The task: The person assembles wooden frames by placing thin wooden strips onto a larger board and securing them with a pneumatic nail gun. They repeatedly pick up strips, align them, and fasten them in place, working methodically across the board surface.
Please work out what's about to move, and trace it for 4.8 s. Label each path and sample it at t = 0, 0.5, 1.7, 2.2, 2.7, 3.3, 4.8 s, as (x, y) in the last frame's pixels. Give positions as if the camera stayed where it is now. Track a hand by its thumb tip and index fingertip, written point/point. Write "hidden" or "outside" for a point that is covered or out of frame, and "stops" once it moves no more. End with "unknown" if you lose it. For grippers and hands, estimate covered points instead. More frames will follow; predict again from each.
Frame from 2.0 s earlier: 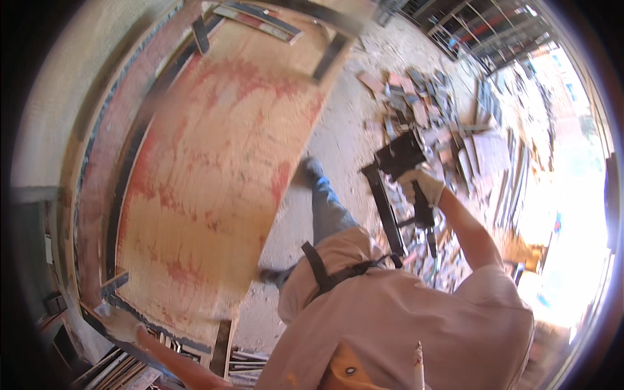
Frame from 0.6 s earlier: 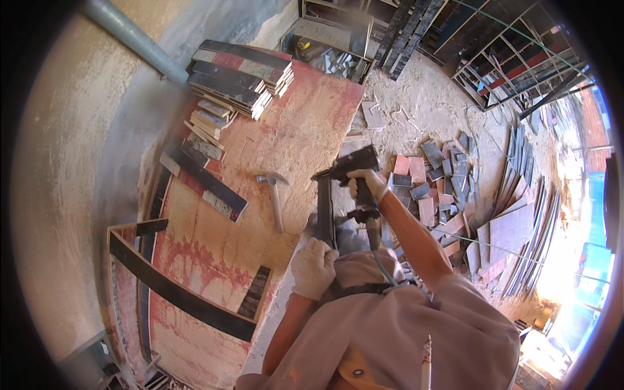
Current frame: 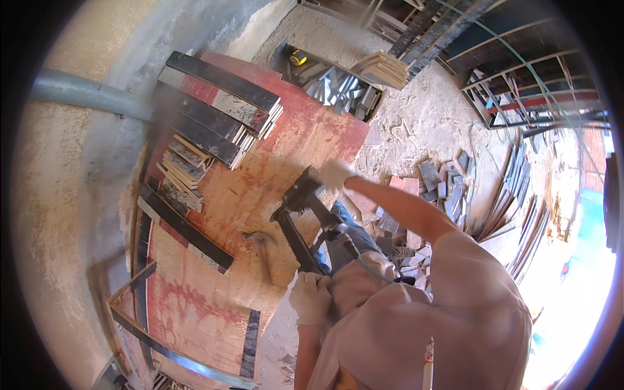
black pneumatic nail gun: (307, 207) (306, 184) (255, 281) (276, 262) (275, 264) (261, 262) hidden
red plywood frame with black strips: (132, 327) (132, 327) (132, 327) (132, 327) (132, 327) (132, 327) (136, 350)
silver strip of nails: hidden hidden (308, 233) (300, 220) (306, 220) (274, 214) hidden
left hand: (324, 278)/(318, 282) (346, 281)/(340, 283) (282, 252)/(291, 237) (317, 238)/(313, 230) (332, 232)/(319, 237) (294, 236)/(290, 239) (221, 383)/(224, 377)
right hand: (310, 172)/(325, 178) (321, 76)/(331, 75) (319, 239)/(317, 228) (327, 229)/(330, 222) (318, 188)/(322, 189) (288, 186)/(293, 188) (112, 318)/(118, 315)

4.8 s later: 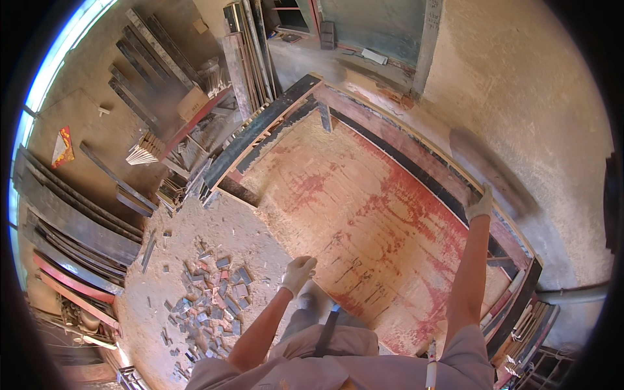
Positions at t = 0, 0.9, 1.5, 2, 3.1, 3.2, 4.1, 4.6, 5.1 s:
red plywood frame with black strips: (409, 144) (361, 290) (337, 295) (342, 293) (204, 368) stops
left hand: (313, 259)/(313, 259) (269, 218)/(291, 210) (293, 227)/(300, 231) (313, 261)/(306, 255) (205, 347)/(208, 345) (206, 335)/(209, 333) (192, 313)/(193, 310) (188, 315)/(190, 314) (191, 320)/(195, 321)
right hand: (488, 182)/(477, 183) (424, 353)/(420, 327) (390, 331)/(376, 323) (390, 333)/(383, 331) (239, 272)/(241, 273) (229, 276)/(231, 276) (212, 319)/(208, 319) (211, 334)/(209, 333) (210, 331)/(207, 327)

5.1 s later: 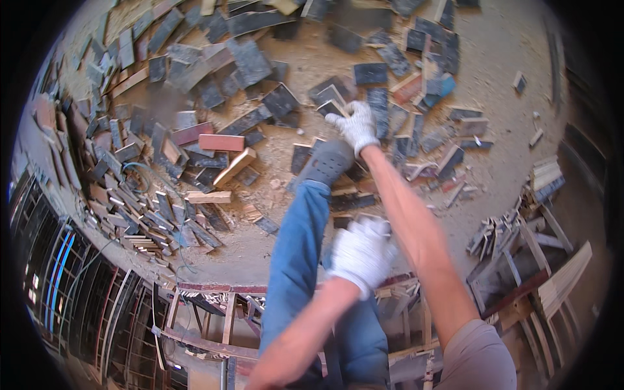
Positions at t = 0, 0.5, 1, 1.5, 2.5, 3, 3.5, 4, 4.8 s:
black pneumatic nail gun: (204, 358) (204, 358) (204, 358) (204, 358) (204, 358) (195, 339) (195, 344) outside (232, 381)
red plywood frame with black strips: (239, 353) (239, 353) (239, 353) (295, 346) (304, 326) (310, 339) (315, 338) (296, 324) (299, 335)
small dark plywood block: (331, 109) (390, 298) outside (359, 369) (341, 366) stops
small dark plywood block: (329, 96) (399, 336) (358, 389) (277, 379) (252, 348) (253, 353) (252, 354) (254, 351) (249, 352)
left hand: (385, 245)/(377, 227) (417, 347)/(418, 307) outside (345, 382)/(347, 384) (248, 358)/(253, 355) stops
right hand: (330, 121)/(345, 116) (390, 352)/(410, 347) outside outside/(279, 387) (200, 344)/(196, 341) (195, 330)/(187, 328) (187, 332)/(186, 330) (206, 372)/(205, 373) (240, 366)/(239, 367)

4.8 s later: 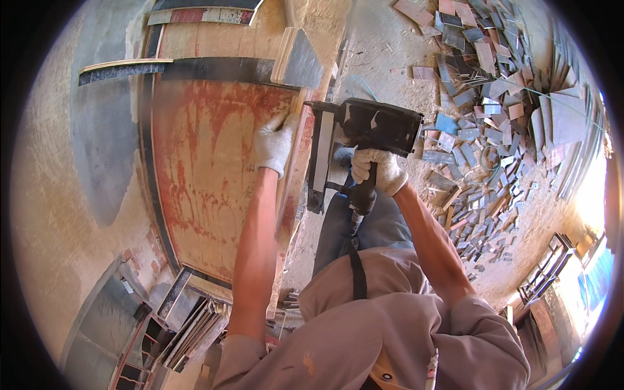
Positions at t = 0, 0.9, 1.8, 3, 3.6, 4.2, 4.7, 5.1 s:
black pneumatic nail gun: (366, 135) (367, 142) (383, 160) (323, 327) (297, 330) (289, 323) (291, 320) (291, 318)
red plywood frame with black strips: (291, 195) (294, 204) (282, 210) (275, 261) (267, 284) stops
small dark plywood block: (258, 272) (258, 272) (258, 272) (255, 296) (260, 298) stops
left hand: (296, 118)/(290, 111) (297, 129)/(281, 131) (271, 203)/(260, 199) (261, 296)/(256, 291) (264, 295)/(262, 287) (261, 294)/(262, 286) (267, 300)/(256, 297) (260, 297)/(257, 294)
right hand: (360, 152)/(373, 164) (363, 159)/(374, 170) (401, 156)/(410, 170) (345, 308)/(344, 308) (310, 317)/(316, 322) (296, 314)/(301, 318) (295, 313)/(298, 317) (294, 312)/(295, 315)

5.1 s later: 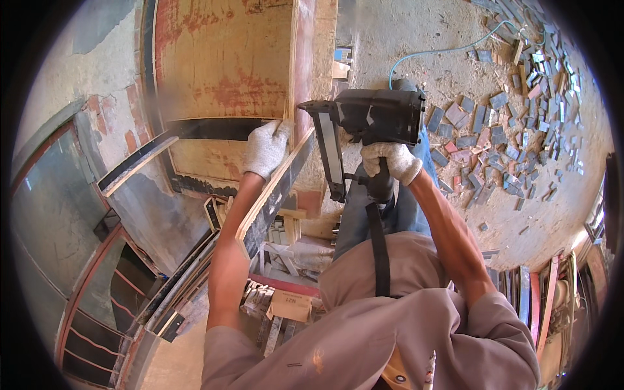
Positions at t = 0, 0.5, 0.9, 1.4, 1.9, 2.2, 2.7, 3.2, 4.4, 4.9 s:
red plywood frame with black strips: (302, 54) (304, 55) (305, 55) (305, 54) (303, 56) (302, 52) outside outside outside (324, 27)
left hand: (288, 123)/(284, 129) (286, 123)/(287, 120) (292, 126)/(286, 125) (302, 127)/(280, 129) (303, 128)/(279, 136) (303, 131)/(279, 137) (295, 136)/(277, 136) (307, 5)/(275, 15) outside outside
right hand: (365, 150)/(367, 159) (365, 150)/(377, 161) (365, 150)/(380, 161) (365, 153)/(364, 162) (364, 158)/(366, 168) (365, 157)/(365, 168) (499, 122)/(497, 133) (524, 49)/(527, 54) unknown

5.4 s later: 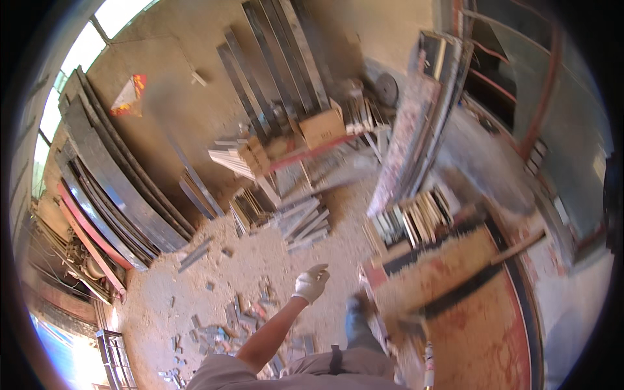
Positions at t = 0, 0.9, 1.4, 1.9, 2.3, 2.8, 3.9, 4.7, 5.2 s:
long black plywood strip: (252, 80) (265, 54) (261, 50) (311, 13) (443, 173) (397, 216) (414, 174) (299, 155) (270, 74)
left hand: (327, 273)/(325, 264) (277, 80)/(258, 81) (271, 70)/(263, 71) (313, 39)/(306, 28) (372, 173)/(392, 158) (338, 155)/(342, 151) (386, 202)/(403, 193) (311, 145)/(312, 140) (257, 95)/(243, 98)
right hand: (393, 326)/(395, 325) (370, 171)/(374, 174) (377, 160)/(382, 164) (365, 144)/(373, 147) (423, 193)/(418, 184) (434, 323)/(438, 312) (408, 271)/(422, 255) (430, 251)/(428, 253) (394, 176)/(397, 181)

